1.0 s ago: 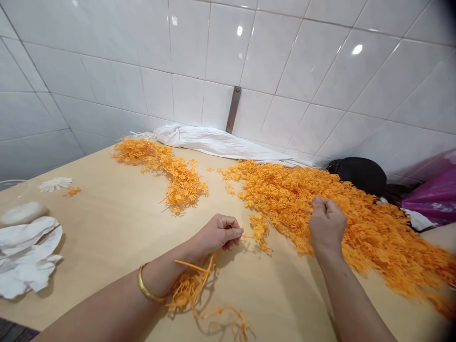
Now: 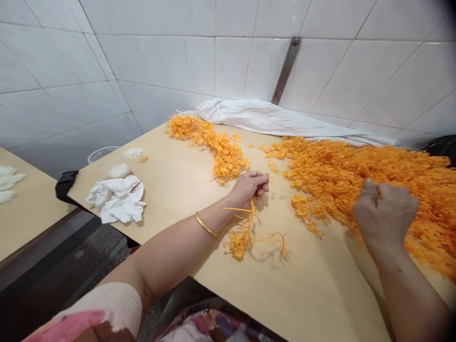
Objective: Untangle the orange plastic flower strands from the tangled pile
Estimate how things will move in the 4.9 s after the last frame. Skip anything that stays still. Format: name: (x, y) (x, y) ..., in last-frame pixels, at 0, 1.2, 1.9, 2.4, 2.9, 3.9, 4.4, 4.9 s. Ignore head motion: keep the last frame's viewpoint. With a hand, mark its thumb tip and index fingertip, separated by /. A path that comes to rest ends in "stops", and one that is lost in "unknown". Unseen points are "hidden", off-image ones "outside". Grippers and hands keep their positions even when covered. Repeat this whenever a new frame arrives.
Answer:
bare orange plastic stems: (255, 228) (356, 193) hidden hidden hidden hidden hidden hidden
small orange plastic flower clump: (239, 243) (239, 243) (239, 243) (239, 243) (268, 241) hidden hidden hidden
orange plastic flower strand: (229, 162) (229, 162) (229, 162) (229, 162) (229, 162) (232, 168) (244, 187) (266, 194)
left hand: (275, 177)/(269, 185) (255, 156)/(270, 170) (269, 171)/(275, 178) unknown

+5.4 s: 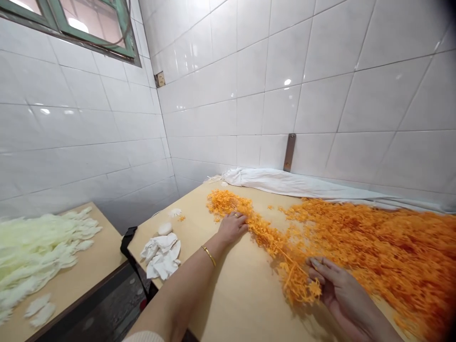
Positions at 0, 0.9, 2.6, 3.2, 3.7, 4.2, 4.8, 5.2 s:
orange plastic flower strand: (296, 276) outside hidden hidden outside (271, 291) (289, 322) (299, 333)
left hand: (248, 226)/(250, 219) (236, 214)/(234, 217) (273, 240)/(270, 230) (276, 224)/(270, 208) (235, 222)/(228, 232) (244, 306)/(241, 322) outside (283, 307)/(288, 305)
right hand: (310, 260)/(311, 266) outside unknown

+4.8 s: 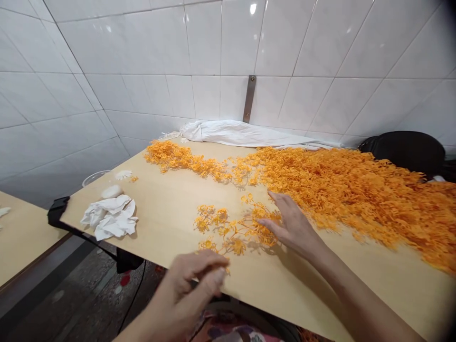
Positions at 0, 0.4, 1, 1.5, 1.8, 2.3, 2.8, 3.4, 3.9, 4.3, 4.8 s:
orange plastic flower strand: (235, 231) (243, 235) (233, 234) (215, 247) (209, 235) (219, 245) (222, 248) (237, 252) (221, 226) (223, 226) (224, 214)
left hand: (224, 269)/(229, 266) (234, 225)/(237, 223) (217, 230)/(217, 237) (179, 213)/(179, 217) (191, 208)/(190, 210) (202, 207)/(203, 212) (216, 197)/(214, 207) (227, 244)/(221, 247) (213, 210)/(208, 210) (260, 262)/(257, 271) (254, 205)/(255, 202)
right hand: (263, 219)/(266, 196) (258, 227)/(256, 225) (274, 214)/(278, 200) (247, 239)/(258, 248) (274, 226)/(277, 233) (222, 238)/(209, 225) (243, 232)/(254, 247) (274, 247)/(292, 262) (275, 214)/(265, 204) (284, 225)/(278, 215) (271, 219)/(266, 224)

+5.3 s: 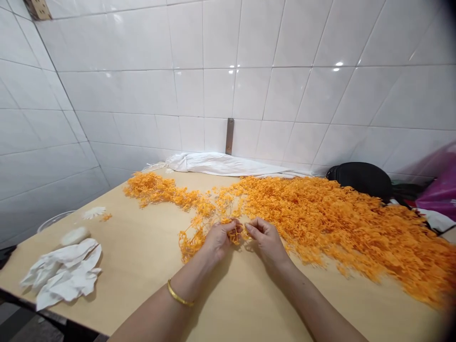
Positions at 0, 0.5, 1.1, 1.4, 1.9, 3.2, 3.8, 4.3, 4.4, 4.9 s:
orange plastic flower strand: (210, 231) (198, 226) (193, 225) (205, 228) (219, 226) (219, 224) (224, 228) (223, 225) (224, 227) (226, 229)
left hand: (239, 222)/(238, 221) (228, 215)/(227, 217) (225, 213)/(224, 216) (244, 229)/(242, 231) (236, 218)/(241, 220) (236, 220)/(239, 222) (239, 222)/(240, 223) (245, 228)/(243, 237) (247, 230)/(244, 241) (249, 232)/(246, 244)
right hand: (245, 223)/(247, 232) (255, 223)/(254, 219) (235, 241)/(238, 249) (248, 226)/(248, 220) (248, 225)/(254, 239) (264, 220)/(266, 236) (245, 233)/(246, 242) (243, 228)/(245, 236) (245, 228)/(247, 238) (296, 208)/(292, 216)

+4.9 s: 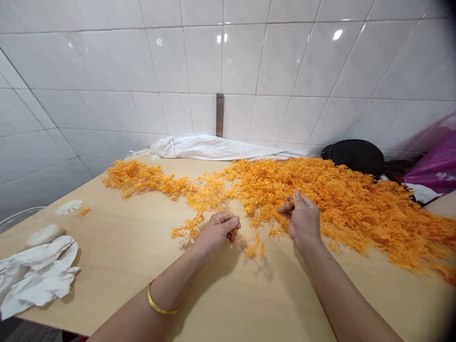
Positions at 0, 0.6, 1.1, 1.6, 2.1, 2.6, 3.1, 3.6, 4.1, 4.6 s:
orange plastic flower strand: (216, 217) (210, 216) (202, 213) (202, 211) (202, 193) (190, 190) (207, 199) (213, 207) (225, 224) (233, 228)
left hand: (242, 218)/(240, 230) (225, 205)/(227, 213) (224, 208)/(220, 214) (227, 206)/(235, 208) (210, 199)/(211, 198) (169, 177)/(172, 187) (213, 196)/(212, 198) (216, 196)/(212, 204) (234, 212)/(230, 218) (239, 226)/(237, 234)
right hand: (291, 189)/(287, 198) (236, 219)/(239, 229) (260, 197)/(261, 211) (236, 216)/(238, 217) (244, 213)/(250, 224) (230, 225)/(227, 211) (243, 189)/(242, 186) (226, 222)/(230, 229) (236, 223)/(239, 203) (241, 213)/(247, 220)

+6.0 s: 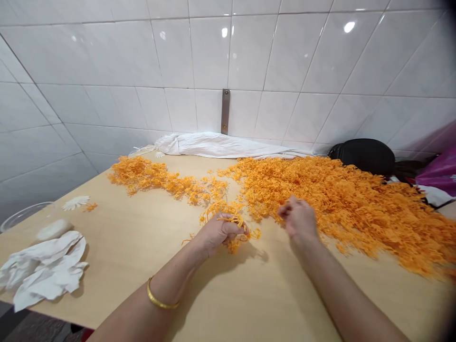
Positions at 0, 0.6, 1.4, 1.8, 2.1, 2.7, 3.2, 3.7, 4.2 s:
orange plastic flower strand: (232, 228) (234, 229) (235, 225) (239, 230) (236, 225) (239, 220) (241, 228) (231, 226) (239, 232)
left hand: (246, 231)/(243, 231) (248, 237)/(243, 239) (238, 224)/(244, 222) (243, 220)/(235, 225) (240, 216)/(231, 221) (244, 216)/(239, 222) (246, 227)/(237, 229) (240, 217)/(231, 221) (247, 231)/(242, 237)
right hand: (283, 195)/(286, 207) (242, 218)/(245, 227) (255, 213)/(246, 209) (250, 217)/(248, 224) (254, 212)/(247, 220) (252, 214)/(252, 211) (250, 219)/(247, 209) (248, 224)/(246, 205) (242, 219)/(241, 226)

